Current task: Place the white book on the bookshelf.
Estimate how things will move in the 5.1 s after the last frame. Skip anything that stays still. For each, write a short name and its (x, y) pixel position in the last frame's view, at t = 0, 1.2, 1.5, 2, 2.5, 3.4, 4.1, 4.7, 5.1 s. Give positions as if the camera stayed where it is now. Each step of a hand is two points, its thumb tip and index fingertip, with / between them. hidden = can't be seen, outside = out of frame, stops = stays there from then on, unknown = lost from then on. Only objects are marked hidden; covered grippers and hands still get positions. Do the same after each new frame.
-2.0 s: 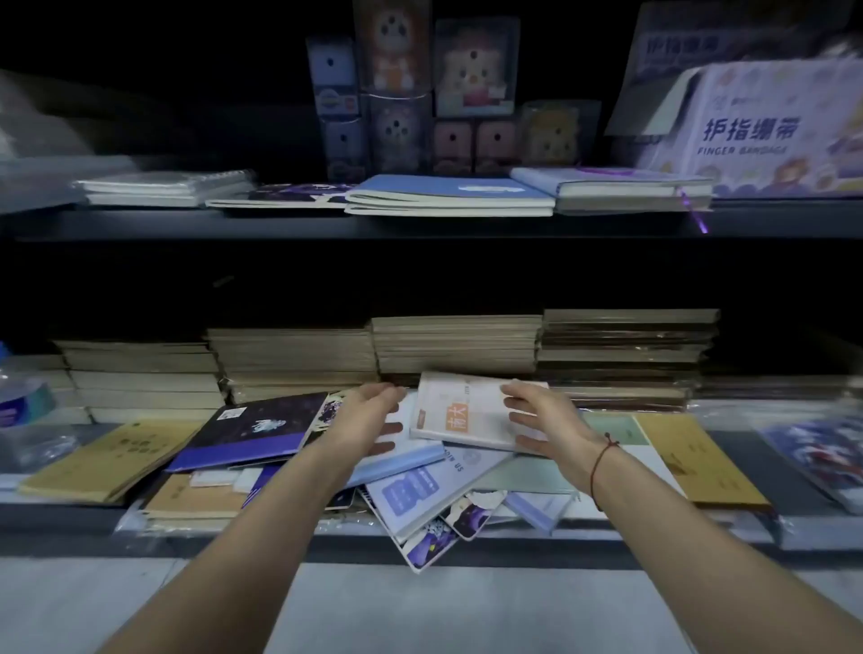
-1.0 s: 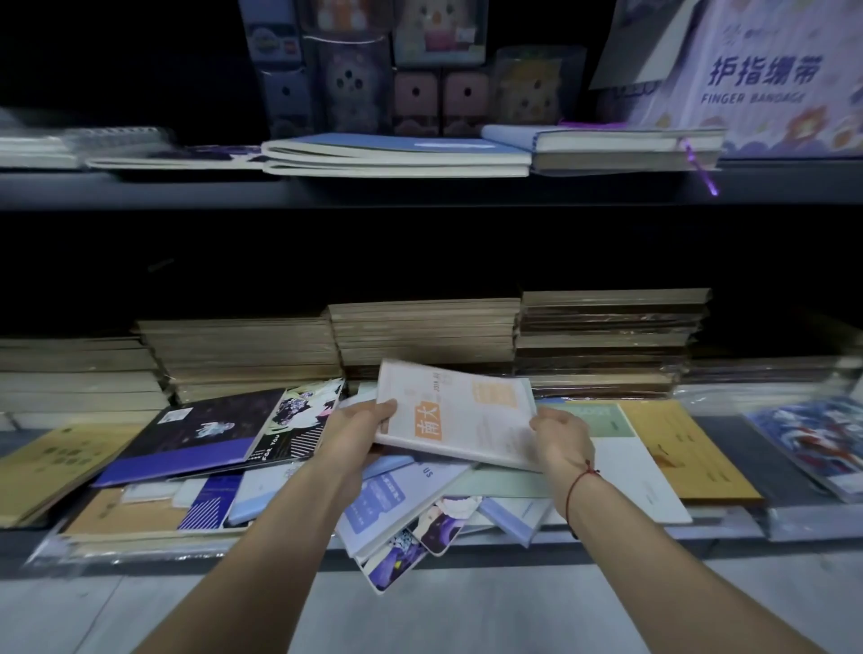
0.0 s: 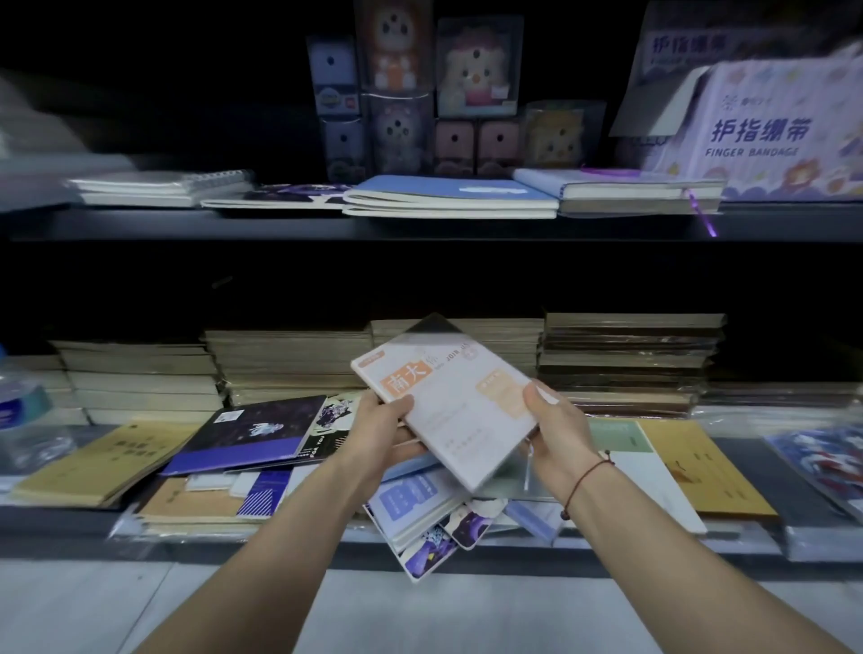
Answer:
white book with orange print: (449, 399) (326, 409) (344, 295) (391, 200) (409, 138) (479, 113) (626, 124) (624, 150) (616, 161)
left hand: (408, 402)/(409, 393) (260, 317)/(306, 309) (245, 251)/(283, 234) (290, 236)/(319, 209) (318, 157)/(330, 152) (424, 155)/(407, 105) (603, 109)/(554, 120) (592, 141)/(545, 148) (579, 172)/(545, 175)
right hand: (524, 393)/(515, 386) (391, 460)/(357, 445) (389, 339)/(375, 326) (451, 200)/(434, 189) (465, 155)/(470, 103) (554, 156)/(533, 91) (727, 128)/(693, 113) (722, 170)/(714, 160) (712, 179)/(709, 178)

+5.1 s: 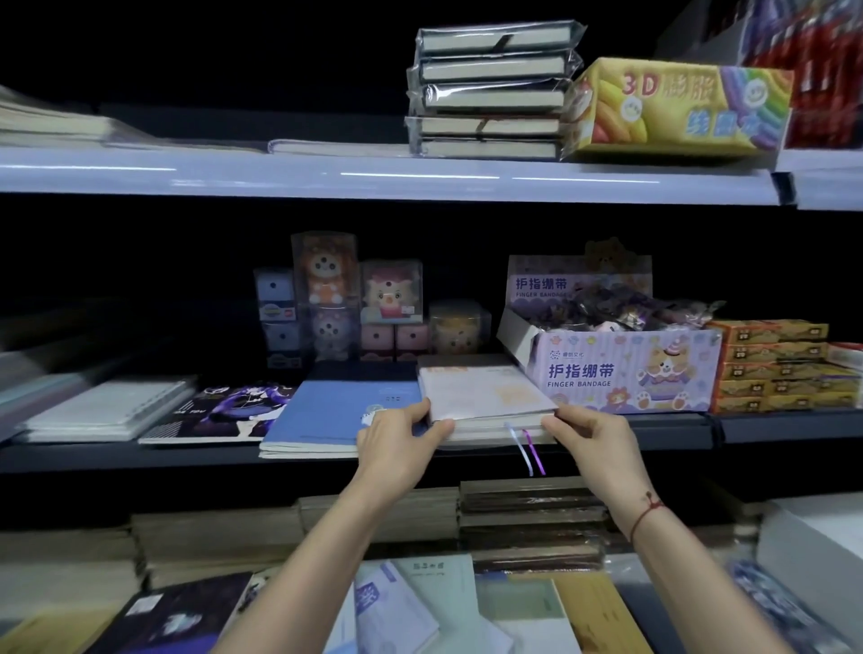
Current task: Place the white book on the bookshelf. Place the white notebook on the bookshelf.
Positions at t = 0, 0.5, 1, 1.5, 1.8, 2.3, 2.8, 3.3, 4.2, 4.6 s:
white notebook with blue spine: (347, 620) (347, 620) (347, 620) (347, 620) (347, 620) (347, 620) (347, 620) (347, 620) (347, 620) (298, 638)
left hand: (448, 416)/(431, 402) (448, 425)/(446, 412) (443, 429)/(435, 397) (431, 431)/(445, 395) (375, 419)/(378, 385) (320, 458)/(336, 434) (317, 462)/(333, 444) (278, 469)/(294, 448) (208, 611)/(215, 610) outside
right hand: (544, 419)/(548, 410) (546, 419)/(555, 392) (538, 426)/(545, 405) (545, 416)/(550, 385) (525, 402)/(530, 370) (460, 454)/(452, 425) (431, 476)/(423, 450) (410, 478)/(398, 454) (360, 609)/(356, 589) (348, 622)/(353, 598)

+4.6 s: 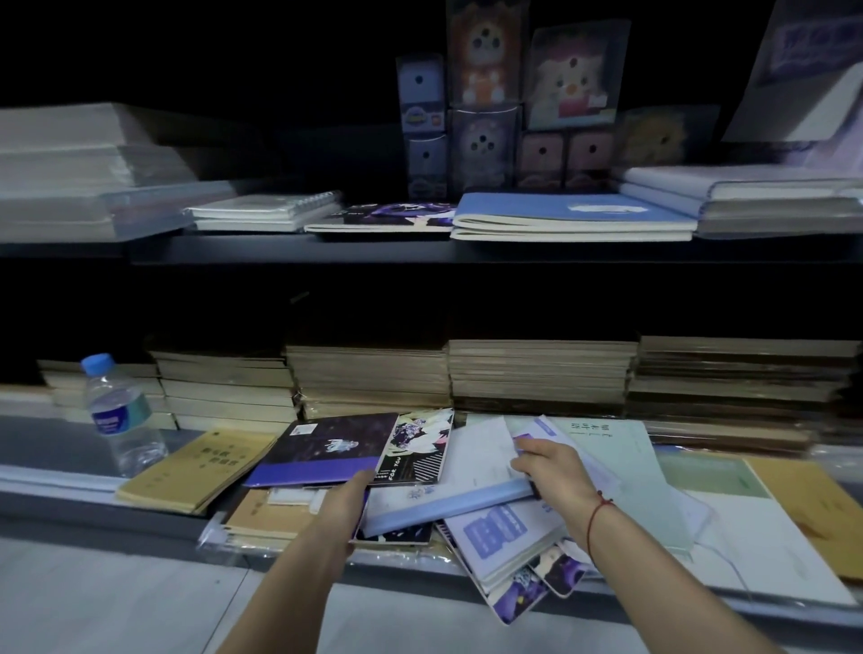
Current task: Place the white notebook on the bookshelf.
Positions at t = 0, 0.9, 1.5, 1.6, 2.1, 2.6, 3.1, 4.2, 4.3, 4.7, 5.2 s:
white notebook with blue spine: (452, 475) (489, 469) (530, 410) (538, 397) (513, 410) (489, 412) (513, 361) (507, 196) (509, 197) (587, 153) (711, 169)
left hand: (373, 470)/(374, 494) (425, 515)/(415, 514) (518, 428)/(505, 428) (511, 405)/(497, 409) (450, 340)/(444, 359) (424, 286)/(414, 324) (448, 251)/(457, 263) (400, 194)/(435, 248) (403, 185)/(433, 248) (490, 216)/(484, 157) (674, 194)/(666, 133)
right hand: (515, 462)/(512, 443) (576, 448)/(585, 425) (610, 441)/(610, 453) (617, 432)/(614, 446) (595, 429)/(588, 435) (560, 375)/(516, 395) (573, 391)/(553, 363) (575, 261)/(556, 234) (571, 258)/(550, 240) (664, 198)/(645, 188) (823, 171)/(791, 158)

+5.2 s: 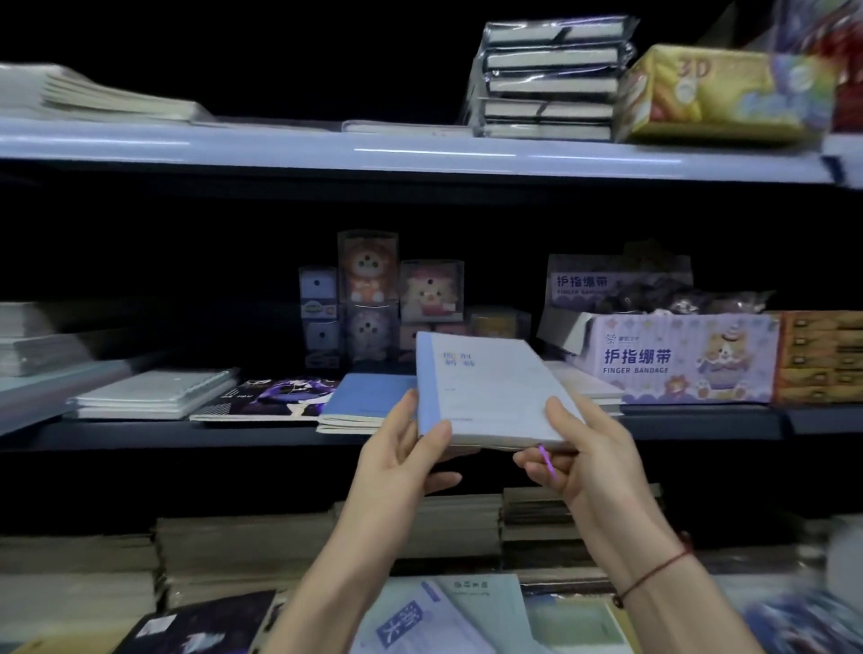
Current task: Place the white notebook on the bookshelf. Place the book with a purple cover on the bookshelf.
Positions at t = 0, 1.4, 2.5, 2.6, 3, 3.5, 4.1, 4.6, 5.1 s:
white notebook with blue spine: (492, 388) (536, 372) (531, 380) (530, 380) (530, 381) (534, 380) (527, 360) stops
left hand: (448, 424)/(443, 382) (531, 339)/(490, 344) (523, 393)/(525, 373) (519, 385)/(525, 370) (517, 393)/(508, 381) (526, 379)/(505, 368) (486, 364)/(453, 328) (351, 401)/(362, 383) (281, 477)/(301, 477)
right hand: (542, 401)/(527, 390) (619, 372)/(616, 365) (618, 386)/(607, 372) (611, 382)/(607, 369) (613, 391)/(599, 378) (610, 397)/(609, 383) (622, 377)/(629, 326) (493, 414)/(491, 372) (474, 481)/(456, 462)

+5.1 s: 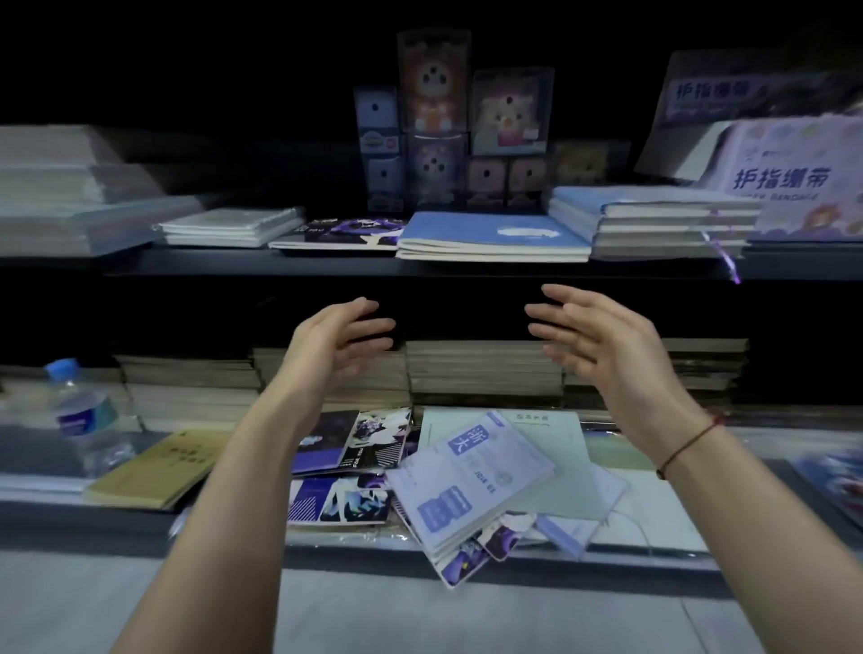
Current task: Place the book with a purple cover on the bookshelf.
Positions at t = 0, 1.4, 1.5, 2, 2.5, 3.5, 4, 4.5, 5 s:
purple anime-cover book: (321, 441) (321, 441) (321, 441) (263, 439) (273, 429) (311, 409) (403, 389) (439, 408) (435, 419)
left hand: (365, 301)/(382, 305) (278, 428)/(293, 437) (275, 433)/(290, 440) (262, 432)/(275, 439) (275, 440)/(283, 451) (304, 437)/(301, 424) (364, 403)/(364, 403) (392, 379)/(392, 394) (403, 359)/(419, 360)
right hand: (564, 310)/(544, 292) (451, 439)/(444, 428) (437, 440)/(429, 427) (357, 437)/(355, 423) (331, 442)/(344, 426) (374, 446)/(388, 398) (436, 415)/(446, 385) (491, 379)/(488, 385) (494, 372)/(486, 374)

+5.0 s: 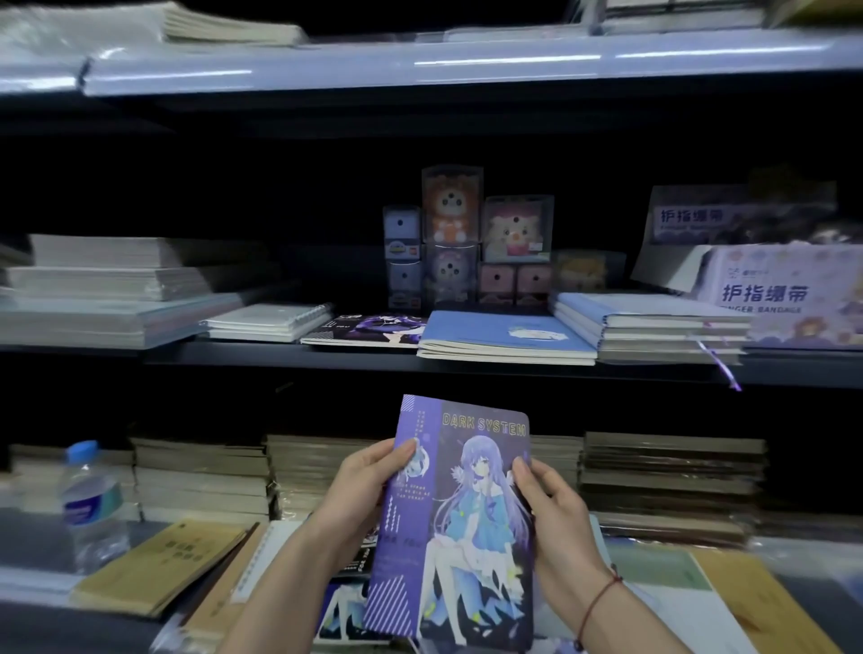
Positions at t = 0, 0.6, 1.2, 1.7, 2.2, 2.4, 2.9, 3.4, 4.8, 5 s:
purple anime-cover book: (454, 521) (417, 489) (351, 402) (363, 324) (332, 281) (342, 284) (362, 309) (358, 316) (368, 313) (369, 315)
left hand: (420, 452)/(435, 453) (376, 414)/(378, 410) (277, 352)/(306, 354) (314, 348)/(314, 327) (293, 302)/(283, 299) (292, 319)/(292, 302) (301, 331)/(311, 323) (303, 338)/(299, 333) (312, 308)/(320, 341) (327, 326)/(333, 344)
right hand: (510, 468)/(501, 470) (466, 481)/(461, 471) (429, 440)/(413, 453) (420, 353)/(395, 370) (387, 305)/(363, 323) (385, 318)/(359, 328) (383, 326)/(375, 334) (384, 332)/(366, 348) (397, 333)/(382, 351) (393, 335)/(377, 356)

